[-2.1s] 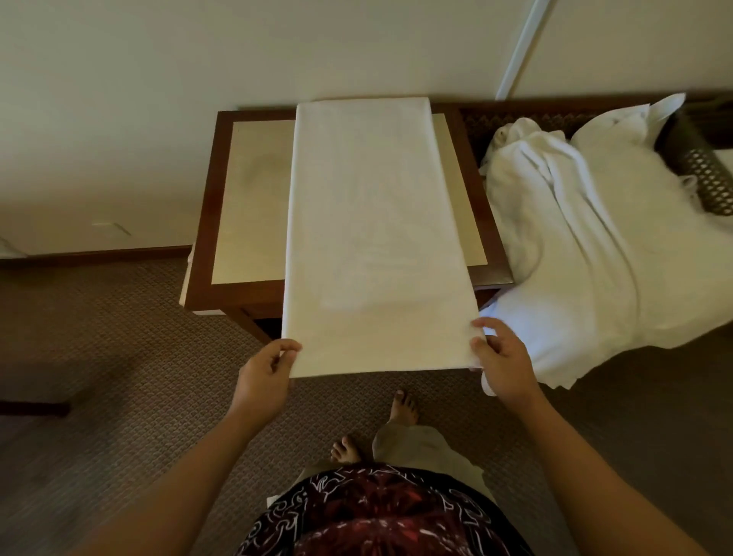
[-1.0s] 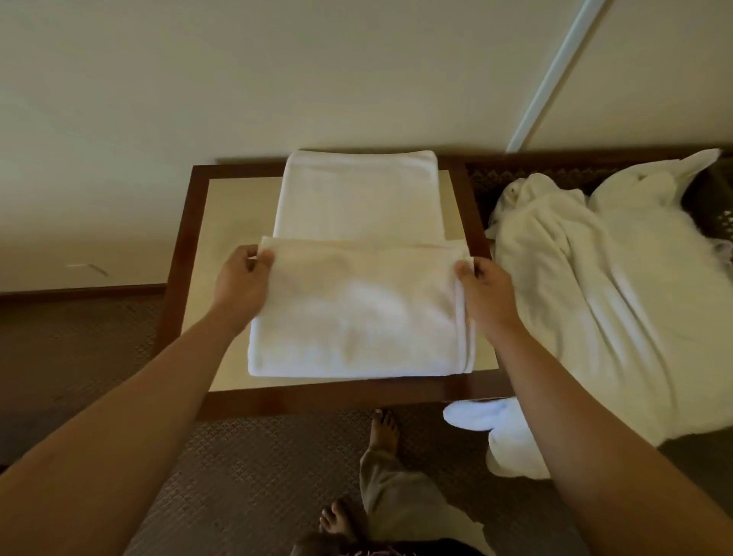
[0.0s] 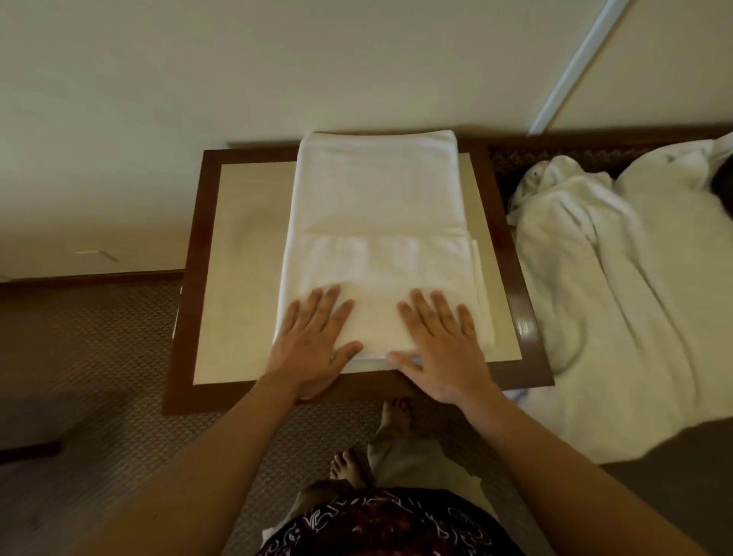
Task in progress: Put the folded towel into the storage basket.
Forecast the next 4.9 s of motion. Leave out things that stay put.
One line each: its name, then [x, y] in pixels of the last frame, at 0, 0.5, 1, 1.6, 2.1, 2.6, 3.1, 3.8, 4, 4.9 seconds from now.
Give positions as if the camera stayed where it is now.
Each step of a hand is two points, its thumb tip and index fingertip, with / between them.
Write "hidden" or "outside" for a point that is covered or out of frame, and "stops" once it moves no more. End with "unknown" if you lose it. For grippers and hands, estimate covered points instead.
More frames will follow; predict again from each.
white towel with gold hotel lettering: [378, 250] [374, 280] [370, 329] [376, 263] [375, 249] [361, 285] [358, 312] [356, 311] [358, 304] [358, 304]
left hand: [358, 342]/[349, 297] [290, 393]/[301, 346] [250, 390]/[253, 368] [272, 201]/[280, 201] [299, 176]/[291, 187] [305, 318]/[289, 312] [313, 311]/[311, 331] [290, 283]/[306, 317] [306, 282]/[301, 311] [308, 242]/[287, 256]
right hand: [391, 353]/[406, 301] [458, 393]/[451, 350] [497, 407]/[497, 379] [483, 216]/[482, 212] [460, 196]/[462, 206] [441, 324]/[454, 329] [406, 317]/[422, 333] [404, 295]/[420, 326] [396, 287]/[409, 308] [394, 242]/[419, 255]

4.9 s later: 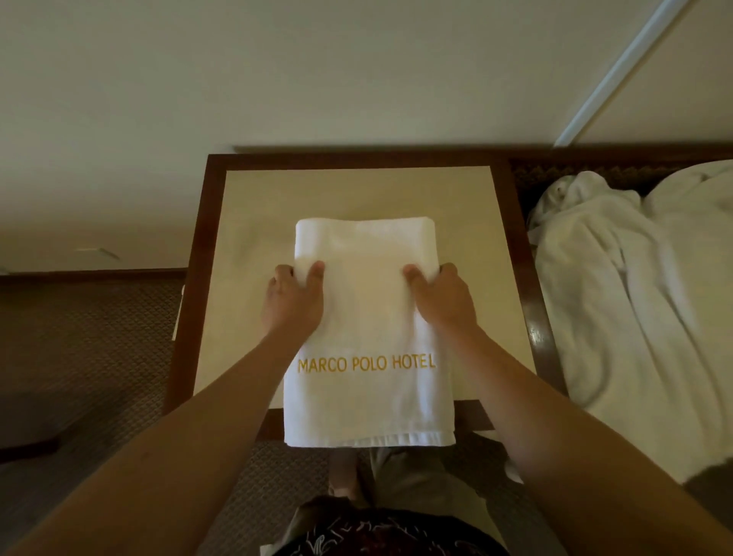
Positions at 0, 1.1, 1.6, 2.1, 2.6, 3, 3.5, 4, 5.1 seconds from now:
white towel with gold hotel lettering: [368, 329] [366, 343] [433, 410] [684, 514] outside outside outside outside outside
left hand: [317, 262]/[294, 274] [337, 363]/[306, 348] [410, 429]/[376, 387] [670, 521]/[628, 446] outside outside outside outside outside
right hand: [408, 264]/[434, 277] [385, 370]/[401, 370] [467, 457]/[473, 440] outside outside outside outside outside outside

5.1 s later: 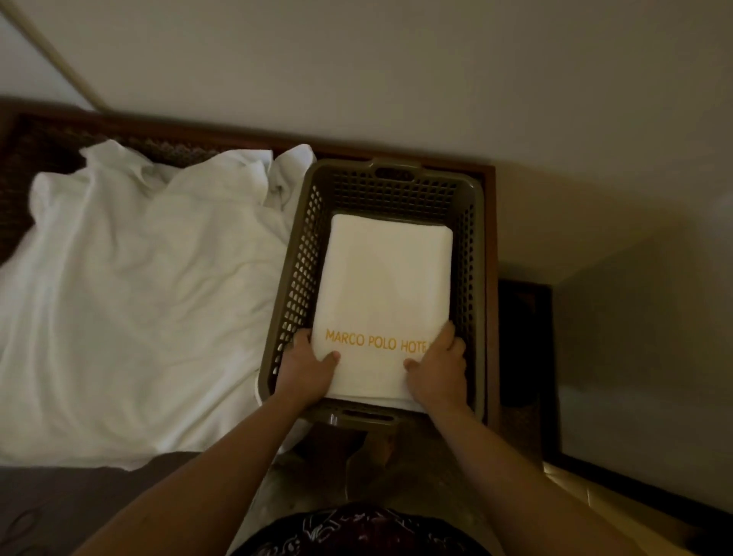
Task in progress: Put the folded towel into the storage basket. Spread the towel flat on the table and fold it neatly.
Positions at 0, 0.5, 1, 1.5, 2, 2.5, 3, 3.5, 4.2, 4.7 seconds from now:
white towel with gold hotel lettering: [383, 307] outside stops
plain white towel: [132, 321] [132, 321] [132, 321] [139, 310] [71, 407] outside outside outside outside outside
left hand: [337, 351]/[315, 333] [209, 302]/[204, 282] [187, 208]/[196, 181] [162, 232]/[182, 217] outside/[19, 368] outside outside outside outside outside
right hand: [409, 361]/[450, 327] [245, 310]/[254, 265] [203, 247]/[226, 221] [171, 253]/[204, 211] [27, 393]/[13, 393] outside outside outside outside outside

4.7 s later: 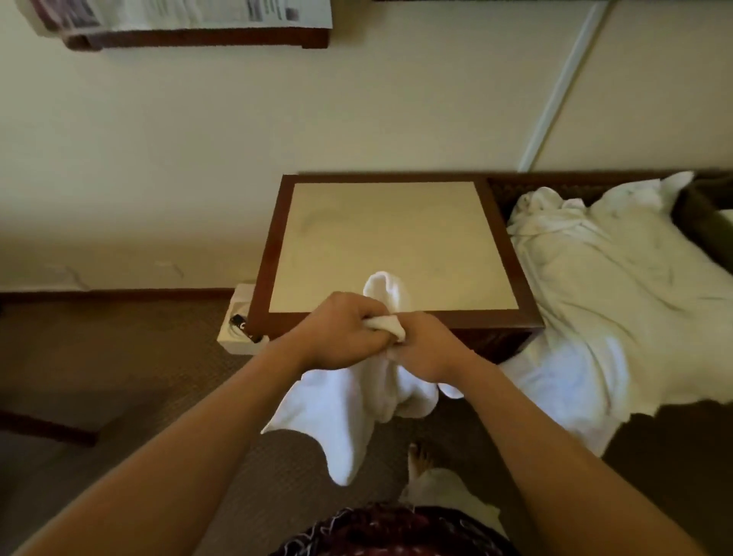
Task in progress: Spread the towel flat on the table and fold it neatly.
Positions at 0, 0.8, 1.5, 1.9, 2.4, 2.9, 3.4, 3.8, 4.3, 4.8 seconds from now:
plain white towel: [355, 395] [375, 532] [428, 481] [437, 495] [467, 485] [473, 523] [470, 512] [470, 521] [462, 538] [486, 507]
left hand: [391, 338]/[398, 339] [390, 466]/[408, 387] [424, 420]/[445, 424] [450, 426]/[448, 384] [423, 465]/[423, 461] [469, 428]/[470, 432] [463, 436]/[476, 422] [474, 433]/[490, 443] [472, 428]/[478, 436] [460, 453]/[465, 456]
right hand: [381, 345]/[364, 340] [395, 466]/[393, 392] [471, 460]/[476, 468] [463, 428]/[465, 379] [507, 407]/[504, 407] [484, 447]/[490, 422] [485, 434]/[496, 418] [486, 422]/[488, 413] [480, 442]/[477, 416] [517, 417]/[507, 413]

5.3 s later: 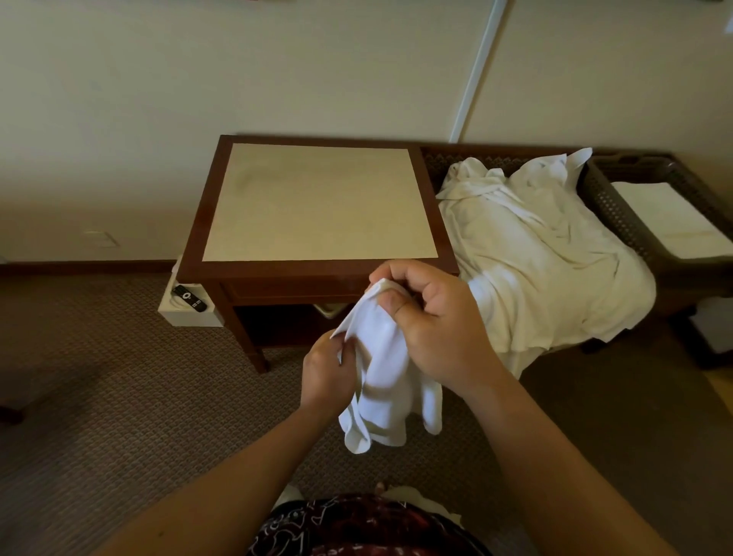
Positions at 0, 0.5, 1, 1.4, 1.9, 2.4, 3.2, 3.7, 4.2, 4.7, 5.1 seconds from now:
plain white towel: [384, 373] [377, 363] [355, 394] [373, 369] [406, 404] [383, 376] [342, 359] [380, 340] [370, 299] [357, 220] [361, 198]
left hand: [351, 336]/[357, 353] [289, 358]/[295, 364] [364, 329]/[356, 314] [298, 351]/[308, 353] [376, 344]/[387, 315] [249, 381]/[261, 378] [217, 330]/[232, 318] [233, 318]/[252, 300] [244, 265]/[263, 251] [266, 161]/[278, 160] [296, 131]/[300, 133]
right hand: [385, 294]/[371, 278] [487, 223]/[482, 206] [359, 334]/[355, 337] [391, 308]/[398, 320] [383, 330]/[385, 343] [486, 223]/[494, 280] [483, 304]/[484, 291] [498, 296]/[493, 283] [492, 251]/[490, 246] [476, 166]/[478, 166] [454, 136]/[456, 140]

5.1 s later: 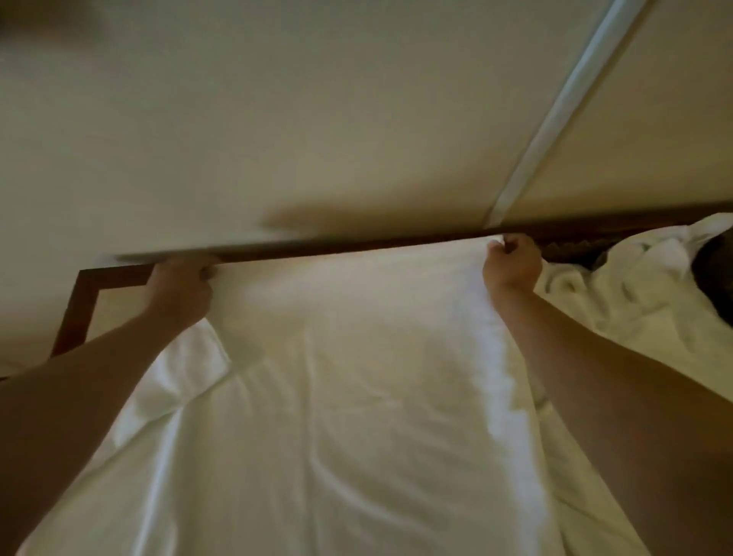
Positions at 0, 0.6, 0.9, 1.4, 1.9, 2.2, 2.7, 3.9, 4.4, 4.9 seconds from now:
plain white towel: [332, 407] [317, 388] [303, 393] [265, 401] [256, 442] [272, 446] [258, 492] [259, 441] [264, 473] outside
left hand: [203, 270]/[215, 265] [238, 333]/[209, 301] [147, 326]/[153, 319] [93, 275]/[98, 285] [75, 374]/[60, 351] [31, 529]/[34, 494] outside outside outside outside
right hand: [499, 241]/[500, 242] [356, 272]/[363, 243] [239, 321]/[247, 291] [236, 318]/[244, 285] [220, 428]/[238, 387] [216, 551]/[247, 488] outside outside outside outside

